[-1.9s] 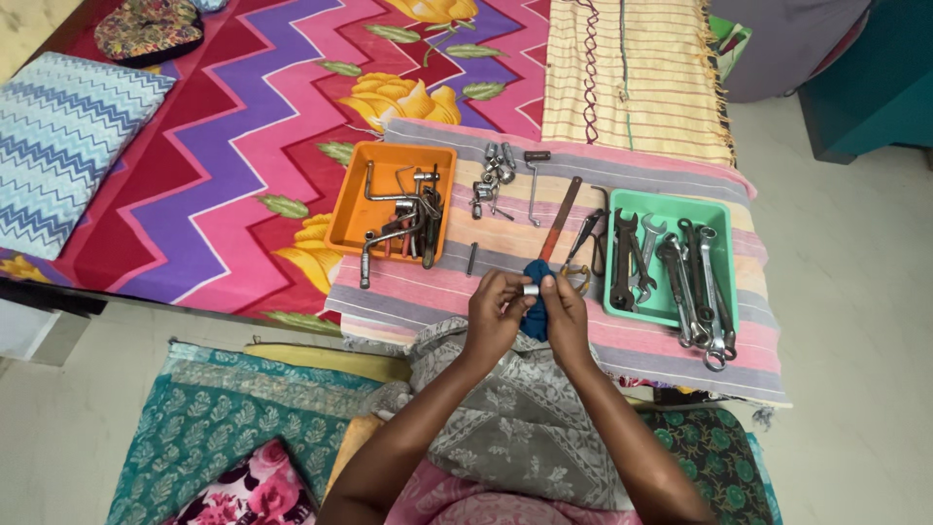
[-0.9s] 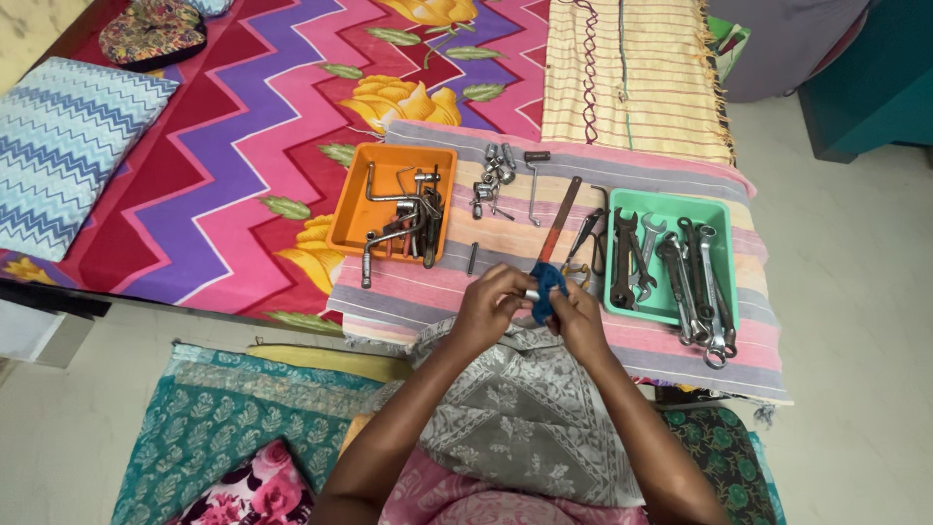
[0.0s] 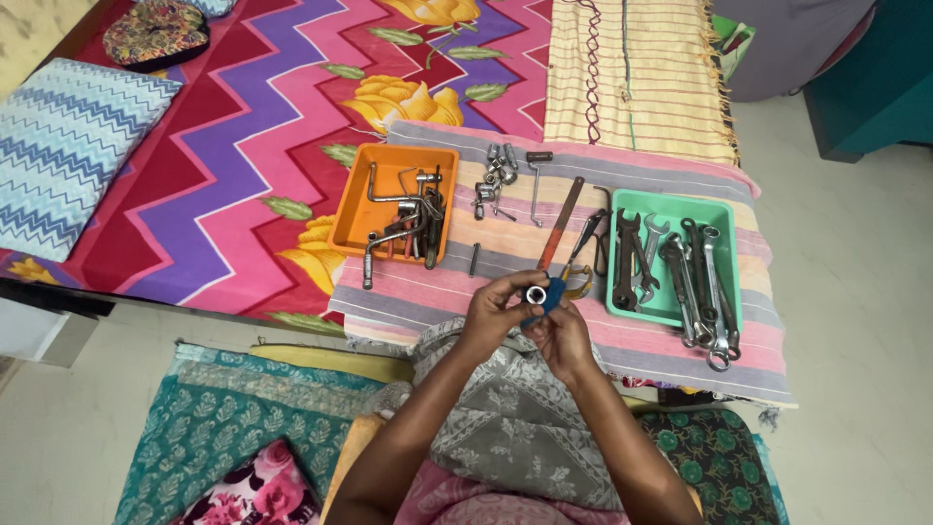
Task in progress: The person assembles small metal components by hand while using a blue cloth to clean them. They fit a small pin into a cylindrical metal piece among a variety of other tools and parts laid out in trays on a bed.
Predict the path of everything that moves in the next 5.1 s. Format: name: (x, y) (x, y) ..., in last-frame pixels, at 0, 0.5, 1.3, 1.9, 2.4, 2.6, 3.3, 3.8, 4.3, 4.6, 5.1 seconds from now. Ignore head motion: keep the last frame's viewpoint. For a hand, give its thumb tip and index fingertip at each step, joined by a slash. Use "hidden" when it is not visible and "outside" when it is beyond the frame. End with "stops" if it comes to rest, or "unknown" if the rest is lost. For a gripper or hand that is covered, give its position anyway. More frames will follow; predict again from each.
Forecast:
chrome socket: (535, 295) (525, 286) (519, 277) (523, 278) (519, 277) (521, 270) (526, 278) (525, 280) (523, 283) stops
left hand: (541, 311)/(543, 282) (535, 295)/(532, 272) (522, 284)/(510, 263) (529, 287)/(514, 272) (523, 283)/(512, 265) (518, 277)/(516, 258) (516, 277)/(525, 262) (514, 277)/(523, 264) stops
right hand: (545, 304)/(537, 295) (556, 290)/(560, 272) (533, 300)/(535, 288) (545, 291)/(550, 284) (537, 295)/(540, 289) (532, 294)/(536, 289) (532, 299)/(546, 297) (529, 301)/(545, 299) (529, 305)/(542, 304) stops

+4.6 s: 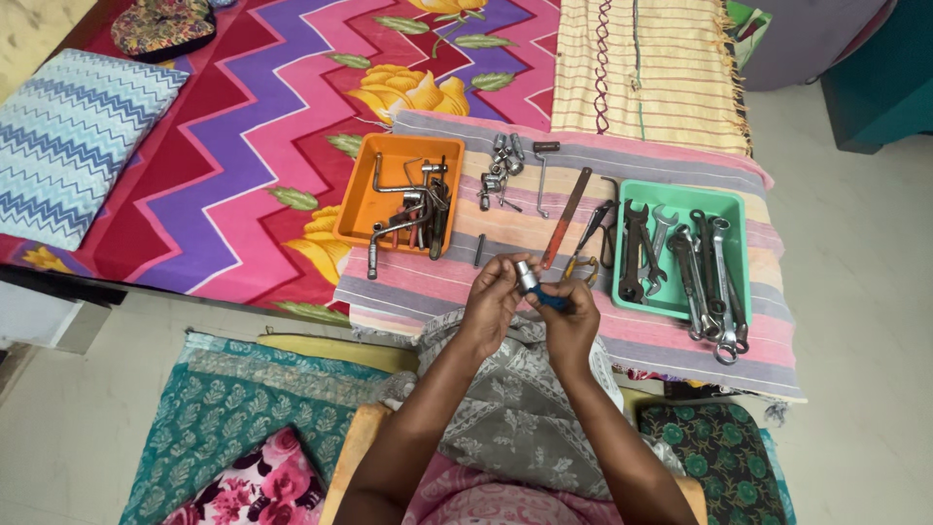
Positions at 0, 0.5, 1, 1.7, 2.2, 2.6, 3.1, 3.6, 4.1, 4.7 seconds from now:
blue cloth: (553, 300) (548, 303) (552, 302) (558, 287) (529, 276) (541, 284) (548, 287) (543, 287) (542, 298) (547, 290)
chrome socket: (528, 276) (526, 280) (528, 277) (510, 264) (517, 280) (523, 277) (528, 279) (527, 278) (544, 279) (519, 273)
left hand: (515, 268)/(526, 259) (515, 266)/(523, 258) (520, 273)/(525, 256) (497, 259)/(515, 258) (523, 286)/(517, 276) (525, 285)/(527, 268) (525, 285)/(531, 266) (526, 285)/(529, 267) (544, 294)/(540, 262) (526, 283)/(523, 262)
right hand: (533, 296)/(547, 293) (532, 300)/(547, 300) (532, 298)/(546, 296) (554, 285)/(552, 273) (536, 289)/(533, 274) (536, 296)/(544, 282) (539, 294)/(547, 278) (538, 292)/(548, 272) (549, 287)/(542, 280) (541, 290)/(542, 272)

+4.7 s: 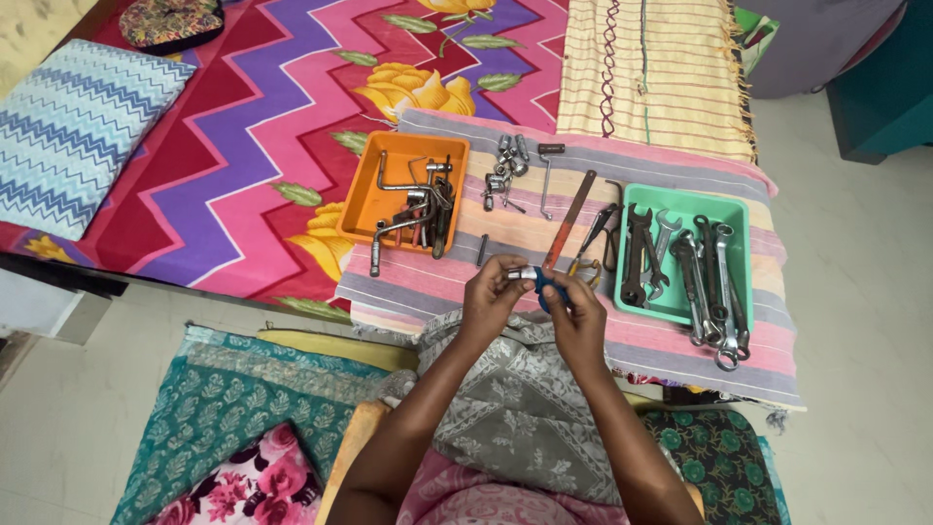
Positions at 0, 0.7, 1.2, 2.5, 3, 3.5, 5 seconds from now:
blue cloth: (550, 290) (556, 297) (561, 297) (556, 303) (556, 301) (556, 301) (516, 288)
chrome socket: (522, 273) (527, 274) (534, 273) (534, 279) (533, 276) (536, 276) (494, 268)
left hand: (529, 282)/(526, 262) (529, 282)/(529, 266) (532, 276)/(531, 247) (526, 274)/(525, 257) (525, 271)/(532, 257) (531, 275)/(539, 261) (502, 277)/(494, 265)
right hand: (544, 290)/(546, 272) (544, 290)/(547, 280) (540, 296)/(549, 288) (537, 299)/(555, 298) (538, 297)/(556, 297) (536, 298)/(552, 296) (524, 274)/(525, 293)

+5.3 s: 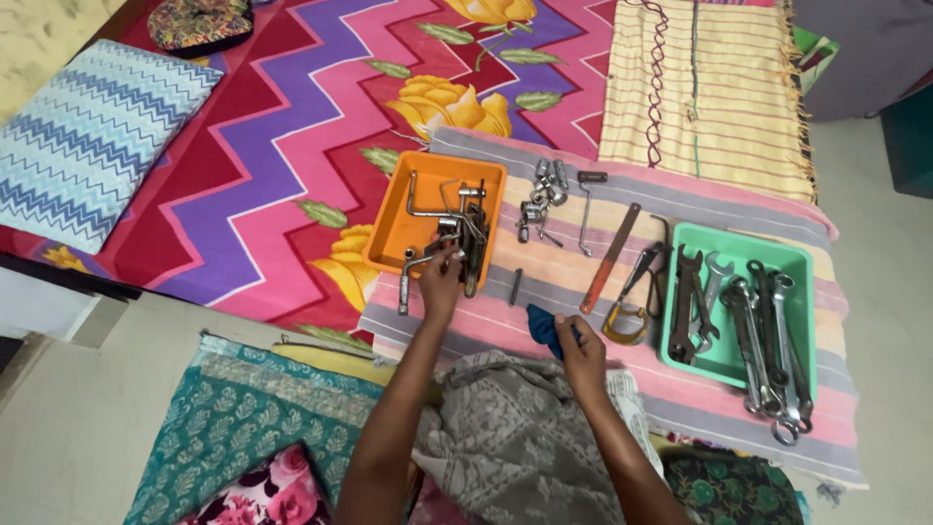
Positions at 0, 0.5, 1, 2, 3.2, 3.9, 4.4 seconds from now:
blue cloth: (547, 330) (570, 309) (600, 308) (619, 303) (605, 378) (632, 373) (607, 384)
chrome socket: (453, 254) (446, 224) stops
chrome socket: (523, 233) (523, 233) (522, 232) (606, 314) (604, 382) (605, 388) (577, 370)
left hand: (457, 255)/(458, 247) (448, 223)/(446, 220) (529, 249)/(529, 230) (596, 312)/(601, 299) (603, 390)/(611, 353) (612, 388)/(604, 360) (581, 363)/(583, 348)
right hand: (559, 319)/(557, 337) (590, 300)/(579, 317) (624, 300)/(610, 309) (633, 330)/(632, 302) (619, 366)/(598, 375) (625, 369)/(633, 357) (605, 380)/(602, 366)

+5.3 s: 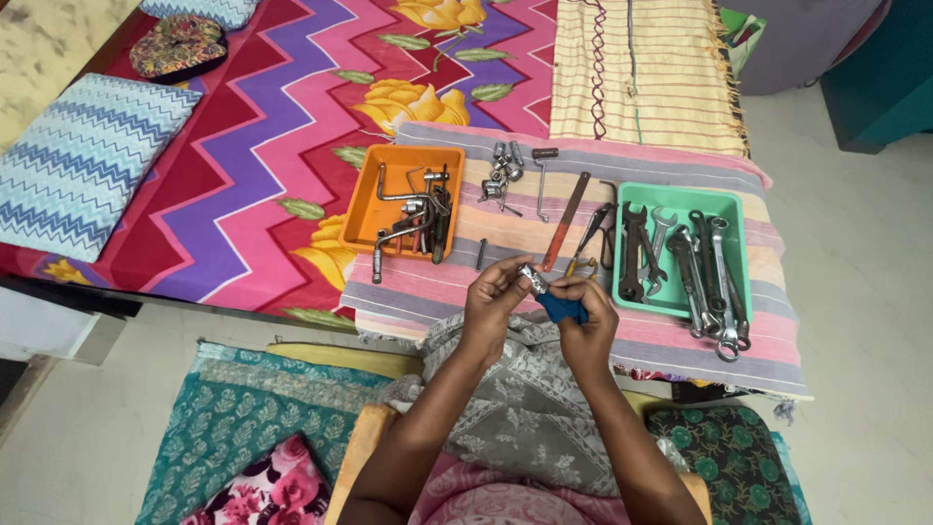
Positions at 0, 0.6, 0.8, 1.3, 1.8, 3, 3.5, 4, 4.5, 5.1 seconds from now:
blue cloth: (561, 306) (558, 303) (556, 307) (554, 302) (552, 290) (550, 291) (552, 284) (547, 288) (537, 295) (553, 292)
chrome socket: (534, 279) (535, 276) (537, 278) (535, 276) (521, 270) (552, 303) (536, 287) (527, 281) (516, 282) (522, 293)
left hand: (530, 280)/(530, 258) (534, 271)/(538, 255) (528, 273)/(540, 253) (527, 265)/(546, 254) (519, 268)/(522, 258) (558, 320)/(544, 297) (538, 291)/(529, 289) (521, 280)/(523, 268) (514, 274)/(517, 265) (527, 292)/(530, 272)
right hand: (560, 306)/(555, 291) (547, 303)/(561, 299) (549, 300)/(560, 297) (547, 310)/(559, 296) (548, 291)/(550, 276) (568, 277)/(560, 291) (548, 295)/(557, 288) (538, 300)/(548, 296) (538, 306)/(540, 289) (558, 295)/(560, 277)

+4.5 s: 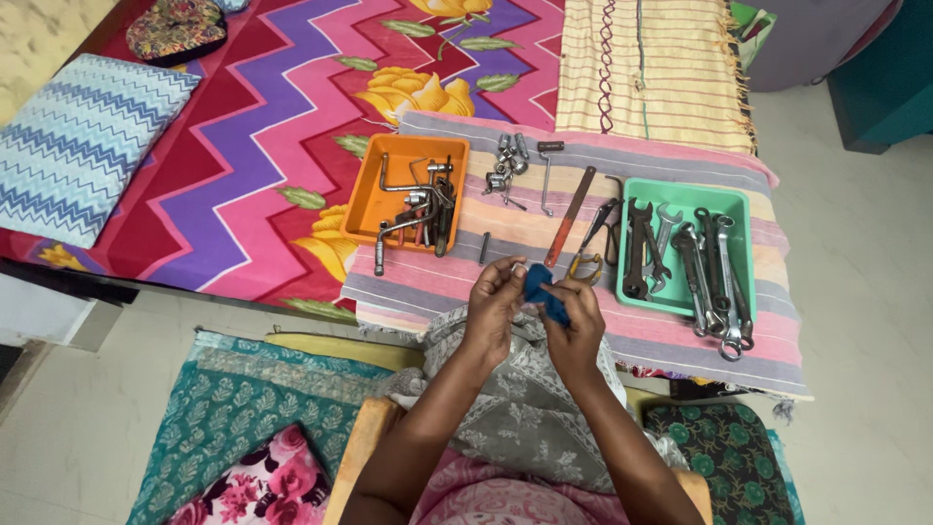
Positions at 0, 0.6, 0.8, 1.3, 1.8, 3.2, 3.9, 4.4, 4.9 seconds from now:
blue cloth: (544, 292) (560, 288) (549, 293) (565, 293) (555, 305) (574, 297) (570, 303) (559, 304) (556, 301)
left hand: (521, 270)/(523, 260) (533, 288)/(536, 267) (534, 285)/(533, 271) (532, 280)/(534, 272) (530, 282)/(525, 263) (535, 281)/(530, 268) (531, 275)/(529, 258) (527, 275)/(528, 255) (518, 271)/(518, 252)
right hand: (544, 303)/(547, 286) (565, 292)/(569, 274) (546, 297)/(548, 281) (561, 284)/(562, 274) (545, 290)/(550, 287) (553, 284)/(560, 278) (553, 291)/(562, 290) (541, 294)/(555, 286) (543, 292)/(554, 281)

